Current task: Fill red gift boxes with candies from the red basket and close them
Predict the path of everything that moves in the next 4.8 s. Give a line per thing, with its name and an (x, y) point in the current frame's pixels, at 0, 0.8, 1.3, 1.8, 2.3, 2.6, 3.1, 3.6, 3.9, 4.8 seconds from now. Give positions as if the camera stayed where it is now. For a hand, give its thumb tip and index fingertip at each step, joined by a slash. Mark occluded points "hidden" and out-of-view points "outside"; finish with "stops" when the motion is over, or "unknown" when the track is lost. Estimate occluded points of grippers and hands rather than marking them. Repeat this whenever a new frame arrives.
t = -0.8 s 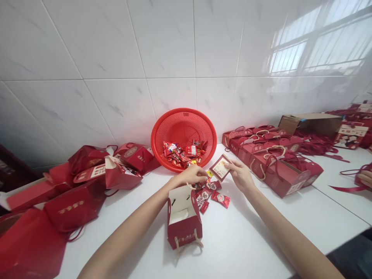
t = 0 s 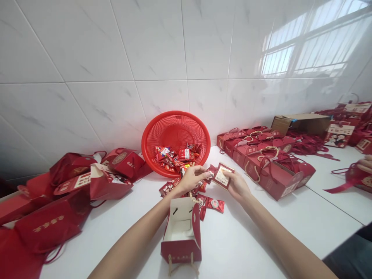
red candy packet with round logo: (216, 205) (216, 205) (216, 205) (216, 205) (213, 199) (211, 195) hidden hidden hidden hidden
dark red and white candy packet: (210, 174) (221, 179) (221, 180) (220, 182) (221, 180) (222, 179) (221, 180) (219, 183) stops
left hand: (213, 174)/(210, 174) (201, 209)/(207, 198) (199, 205)/(197, 202) (185, 160)/(184, 155) unknown
right hand: (221, 172)/(220, 165) (219, 170)/(220, 168) (219, 171)/(220, 168) (218, 172)/(219, 169) (218, 173)/(219, 169) (219, 172)/(220, 168) (217, 172)/(219, 169) (216, 174)/(216, 172) stops

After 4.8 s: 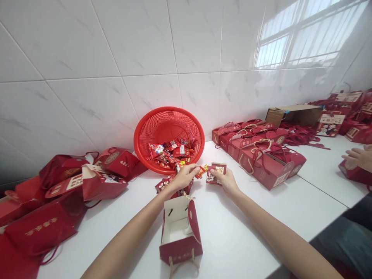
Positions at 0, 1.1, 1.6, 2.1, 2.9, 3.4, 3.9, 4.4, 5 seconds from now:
small red and cream carton: (218, 172) (209, 179) stops
dark red and white candy packet: (212, 177) (204, 187) (203, 189) (202, 191) (202, 191) (202, 191) (202, 191) (203, 188) (202, 191)
small orange-red candy: (201, 172) (200, 180) stops
left hand: (202, 168)/(203, 173) (202, 182)/(201, 175) (197, 183)/(198, 175) (170, 187)/(172, 179) (163, 167)/(166, 166) (167, 169)/(170, 169) (181, 191)/(183, 184) (187, 185)/(190, 173) (196, 186)/(194, 178)
right hand: (209, 170)/(210, 167) (200, 178)/(199, 174) (199, 179)/(199, 177) (198, 181)/(199, 178) (198, 182)/(199, 178) (198, 181)/(199, 177) (198, 181)/(198, 177) (200, 179)/(200, 175) (199, 181)/(197, 176)

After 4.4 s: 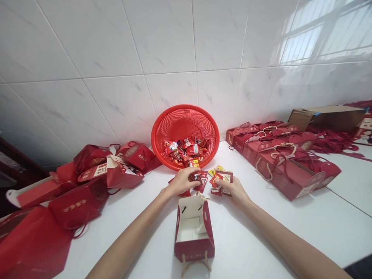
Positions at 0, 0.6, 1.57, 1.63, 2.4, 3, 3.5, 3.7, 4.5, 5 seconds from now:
red gift box with rope handles: (194, 230) (194, 230) (198, 233) (200, 223) (199, 214) (197, 216) (193, 212) (193, 213) (194, 215) (197, 219)
small red and cream carton: (224, 181) (222, 182) (174, 202) (176, 199) (189, 206) (196, 210) (192, 209) (188, 211) (190, 220) (187, 227)
dark red and white candy packet: (217, 189) (215, 192) (185, 228) (186, 222) hidden hidden hidden hidden hidden hidden
small orange-red candy: (216, 180) (214, 182) (170, 212) (172, 208) hidden hidden hidden hidden hidden hidden
red cartoon candy packet: (198, 177) (200, 176) (153, 239) (158, 231) hidden hidden hidden hidden hidden hidden
left hand: (199, 183)/(202, 171) (210, 185)/(207, 177) (187, 226)/(196, 217) (185, 228)/(196, 208) (181, 235)/(192, 181) (179, 232)/(189, 179) (180, 230)/(187, 181) unknown
right hand: (214, 179)/(214, 175) (213, 181)/(211, 176) (173, 217)/(168, 202) (171, 213)/(167, 198) unknown

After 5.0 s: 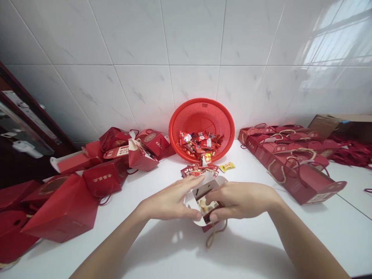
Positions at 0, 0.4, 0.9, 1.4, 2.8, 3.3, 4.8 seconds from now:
red gift box with rope handles: (208, 205) (210, 209) (211, 211) (210, 211) (211, 208) (211, 209) (194, 201)
left hand: (203, 217)/(207, 175) (205, 222)/(208, 174) (209, 216)/(211, 187) (211, 216)/(211, 198) (212, 203)/(205, 197) (212, 201)/(206, 198) (188, 177)/(204, 152)
right hand: (211, 221)/(210, 219) (222, 202)/(218, 210) (226, 200)/(225, 198) (224, 205)/(229, 200) (226, 180)/(230, 194) (226, 203)/(232, 206) (186, 175)/(199, 180)

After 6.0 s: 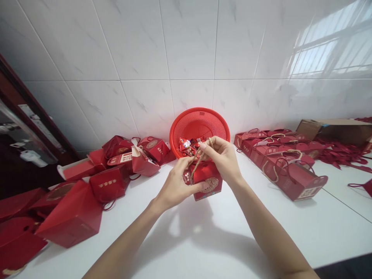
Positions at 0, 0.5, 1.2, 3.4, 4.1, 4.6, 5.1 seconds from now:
red gift box with rope handles: (206, 180) (207, 187) (209, 191) hidden (317, 169) stops
left hand: (207, 183)/(200, 159) (207, 176)/(204, 167) (211, 191)/(207, 176) (219, 208)/(217, 213) (214, 203)/(215, 206) (208, 201)/(212, 191) (208, 202)/(211, 185)
right hand: (199, 143)/(206, 152) (197, 146)/(204, 154) (201, 171)/(202, 167) unknown

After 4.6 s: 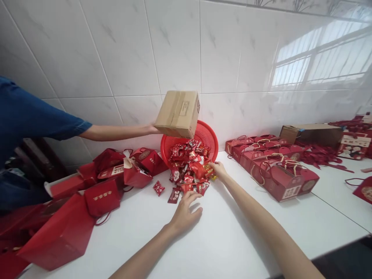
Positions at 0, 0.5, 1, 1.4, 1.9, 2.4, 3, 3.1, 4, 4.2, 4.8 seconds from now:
red plastic basket: (189, 147) (190, 147) (193, 155) stops
handful of red wrapped candies: hidden (204, 197) (204, 197) (204, 197) (199, 201) (198, 204) (196, 166) (195, 158) hidden hidden hidden
left hand: (199, 208)/(203, 198) (200, 210)/(202, 192) (201, 208)/(205, 199) (182, 190)/(182, 187) (188, 211)/(183, 186) (195, 210)/(197, 193) (193, 169)/(195, 159) (193, 158)/(194, 149) (170, 184)/(168, 178) (180, 187)/(179, 179) (195, 218)/(195, 191)
right hand: (208, 163)/(209, 163) (206, 163)/(206, 163) (210, 162)/(209, 165) (219, 162)/(217, 170) (217, 240)/(211, 192) (198, 231)/(200, 192) (194, 183)/(198, 154) (193, 170)/(196, 145) (204, 193)/(203, 186) (207, 185)/(210, 176) (195, 218)/(191, 189)

